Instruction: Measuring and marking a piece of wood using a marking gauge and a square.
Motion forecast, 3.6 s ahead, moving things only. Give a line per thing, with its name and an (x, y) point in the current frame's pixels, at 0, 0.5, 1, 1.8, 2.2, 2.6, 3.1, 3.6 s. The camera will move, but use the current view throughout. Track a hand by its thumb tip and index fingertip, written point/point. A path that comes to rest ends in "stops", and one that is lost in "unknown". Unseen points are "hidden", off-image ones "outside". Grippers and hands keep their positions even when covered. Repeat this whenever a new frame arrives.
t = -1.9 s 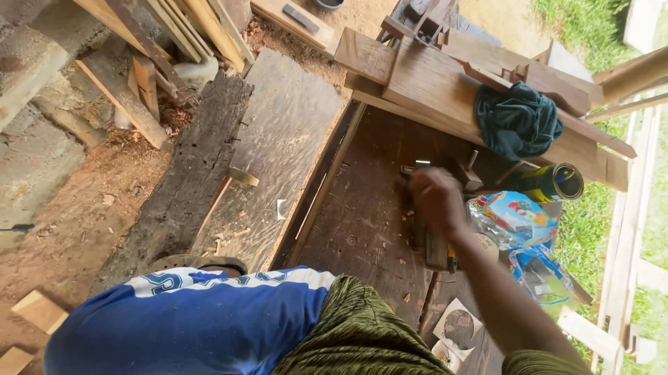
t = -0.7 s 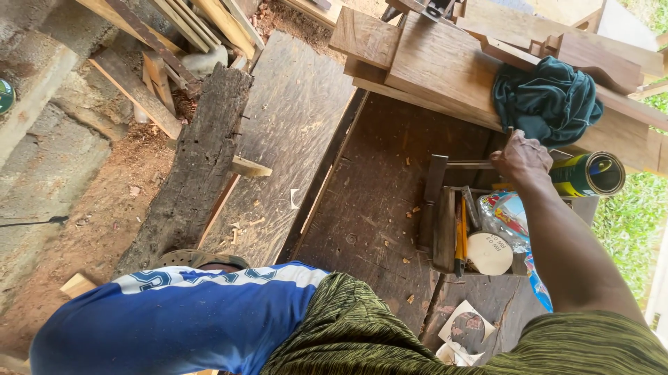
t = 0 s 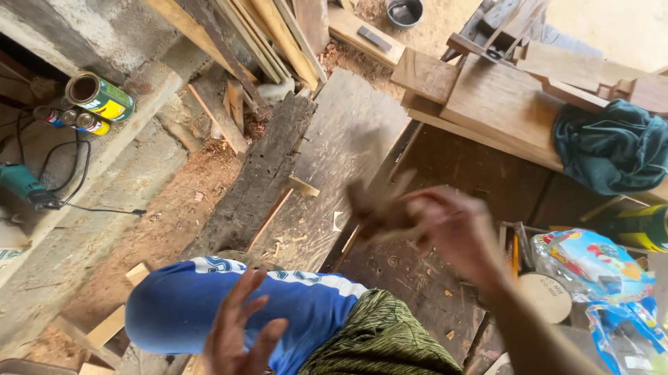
wooden marking gauge: (384, 214) (320, 277) (284, 277) (281, 270) (283, 271) (278, 276) (245, 337) hidden
yellow pencil: (515, 255) (515, 255) (515, 255) (515, 255) (515, 255) (498, 229) (291, 218) (150, 288)
left hand: (275, 320)/(245, 274) (321, 299)/(307, 258) (270, 294)/(264, 260) (270, 292)/(260, 258) (274, 293)/(262, 260) (267, 296)/(257, 264) (228, 372)/(226, 323) unknown
right hand: (421, 204)/(408, 201) (358, 270)/(353, 270) (514, 275)/(524, 272) (514, 279)/(515, 279) (522, 282)/(527, 281) (507, 249)/(515, 246) (300, 246)/(298, 242) (169, 307)/(158, 303)

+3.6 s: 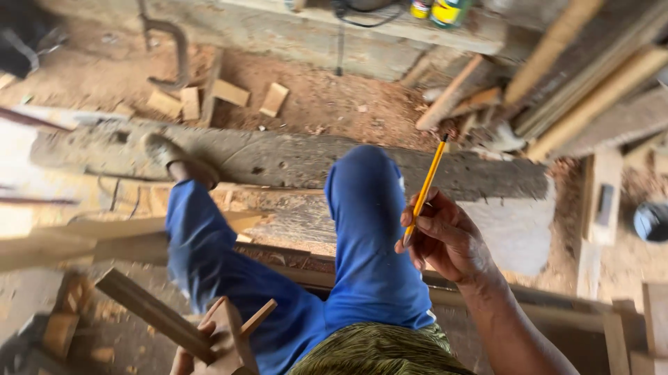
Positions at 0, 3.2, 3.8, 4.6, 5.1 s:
wooden marking gauge: hidden (302, 233) (226, 327) (244, 321) (246, 333)
yellow pencil: (425, 191) (284, 196) (189, 304) (214, 292) (213, 308)
right hand: (424, 219)/(417, 204) (295, 167)/(281, 154) (236, 322)/(218, 305) (256, 314)/(242, 297) (252, 324)/(243, 309)

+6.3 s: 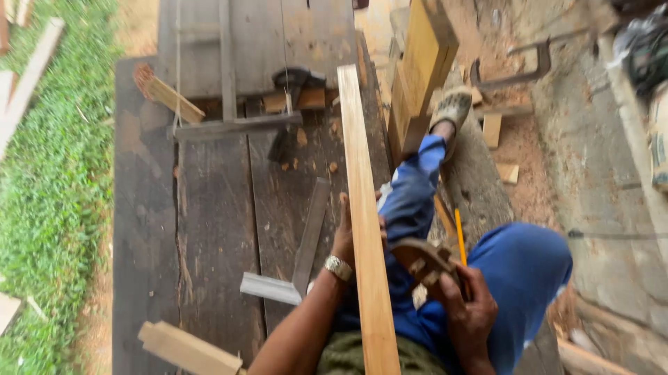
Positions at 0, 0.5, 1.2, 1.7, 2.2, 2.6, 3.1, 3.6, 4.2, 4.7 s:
wooden marking gauge: (426, 266) (424, 259) (438, 266) (453, 242) (408, 238) (414, 245) (415, 240) (405, 239) (405, 238) (421, 232)
yellow pencil: (460, 240) (458, 241) (474, 249) (487, 214) (439, 224) (444, 232) (443, 230) (434, 227) (434, 230) (450, 212)
metal try square: (309, 248) (309, 248) (309, 248) (309, 248) (309, 248) (311, 225) (315, 244) stops
long pale wooden rail with tenon: (365, 224) (369, 227) (372, 243) (377, 247) (363, 238) (364, 228) (364, 228) (364, 228) (367, 226) (371, 222)
left hand: (339, 194)/(379, 193) (347, 208)/(379, 212) (354, 214)/(378, 222) (357, 219)/(381, 227) (345, 222)/(362, 222) (329, 243)/(310, 225) outside/(371, 363) outside/(383, 317) (376, 254)/(352, 212) (434, 232)/(411, 193)
right hand: (446, 273)/(453, 261) (441, 267)/(449, 255) (456, 273)/(458, 259) (474, 246)/(469, 227) (419, 246)/(426, 235) (418, 257)/(434, 245) (430, 246)/(432, 241) (424, 245)/(423, 240) (419, 247)/(425, 238) (423, 252)/(433, 235)

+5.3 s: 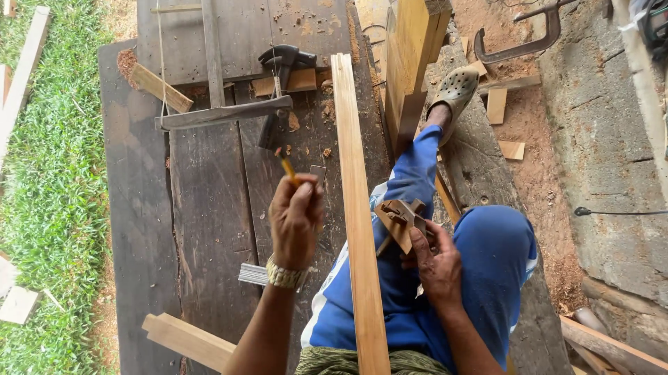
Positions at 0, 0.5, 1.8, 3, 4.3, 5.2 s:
wooden marking gauge: (402, 222) (397, 218) (382, 206) (382, 208) (381, 199) (379, 192)
yellow pencil: (290, 174) (335, 243) (340, 231) stops
left hand: (306, 184)/(314, 186) (353, 252)/(344, 236) (352, 244)/(342, 228) stops
right hand: (414, 232)/(422, 221) (414, 229)/(409, 217) (385, 201)/(394, 195) (380, 209)/(381, 188) (381, 198)/(383, 172) (372, 209)/(380, 177)

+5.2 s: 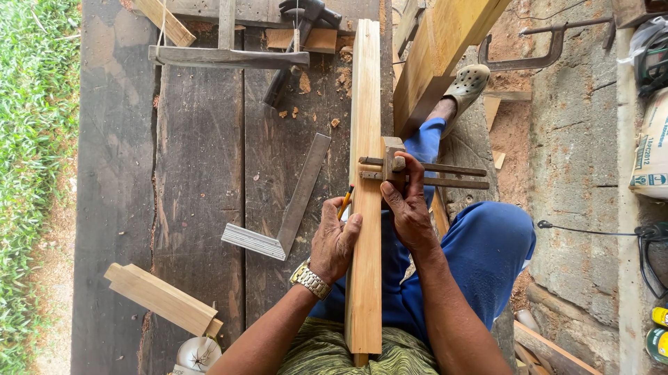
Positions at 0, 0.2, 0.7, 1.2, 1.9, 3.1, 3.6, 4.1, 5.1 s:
wooden marking gauge: (394, 168) (393, 168) (392, 167) (392, 167) (413, 179) (397, 174) (403, 173) stops
yellow pencil: (344, 202) (344, 202) (344, 201) (345, 202) (285, 196) (310, 189) (326, 172) (459, 176) (449, 201)
metal try square: (299, 204) (299, 204) (299, 204) (299, 204) (299, 204) (299, 204) (299, 204) (299, 199) (271, 162)
left hand: (359, 215)/(345, 202) (358, 215)/(344, 202) (358, 215)/(344, 200) (358, 216)/(345, 203) (284, 187)/(287, 178) (304, 181)/(304, 172) (315, 165)/(318, 152) (328, 168)/(315, 149) (291, 152)/(296, 147)
right hand: (384, 184)/(398, 153) (384, 186)/(397, 155) (383, 185)/(398, 155) (382, 184)/(397, 154) (420, 178)/(414, 166) (396, 151)/(405, 152) (420, 184)/(415, 172) (449, 198)/(439, 189) (433, 220)/(423, 220)

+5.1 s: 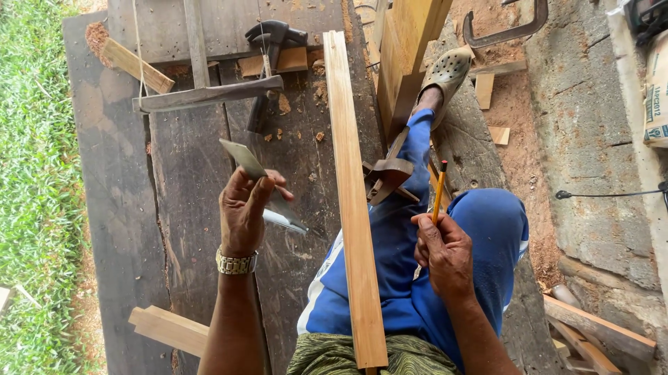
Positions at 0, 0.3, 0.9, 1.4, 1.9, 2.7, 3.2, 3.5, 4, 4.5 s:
yellow pencil: (437, 198) (431, 200) (417, 201) (415, 202) (415, 203) (406, 193) (354, 140) (355, 139) (352, 146) (399, 157)
metal try square: (261, 187) (277, 203) (236, 193) (235, 192) (236, 192) (236, 193) (237, 192) (239, 193) (247, 196) (245, 195)
left hand: (268, 181)/(273, 174) (318, 195)/(318, 182) (314, 191)/(299, 182) (317, 196)/(302, 182) (319, 197)/(302, 183) (320, 200)/(300, 188) (321, 199)/(303, 183) (321, 200)/(304, 184) (333, 197)/(328, 176) (333, 198)/(330, 176)
right hand: (424, 220)/(415, 221) (416, 224)/(408, 221) (403, 221)/(396, 219) (402, 223)/(395, 222) (402, 224)/(395, 222) (390, 210)/(389, 209) (338, 178)/(364, 153) (336, 182)/(364, 150) (334, 182)/(360, 152) (383, 178)/(386, 177)

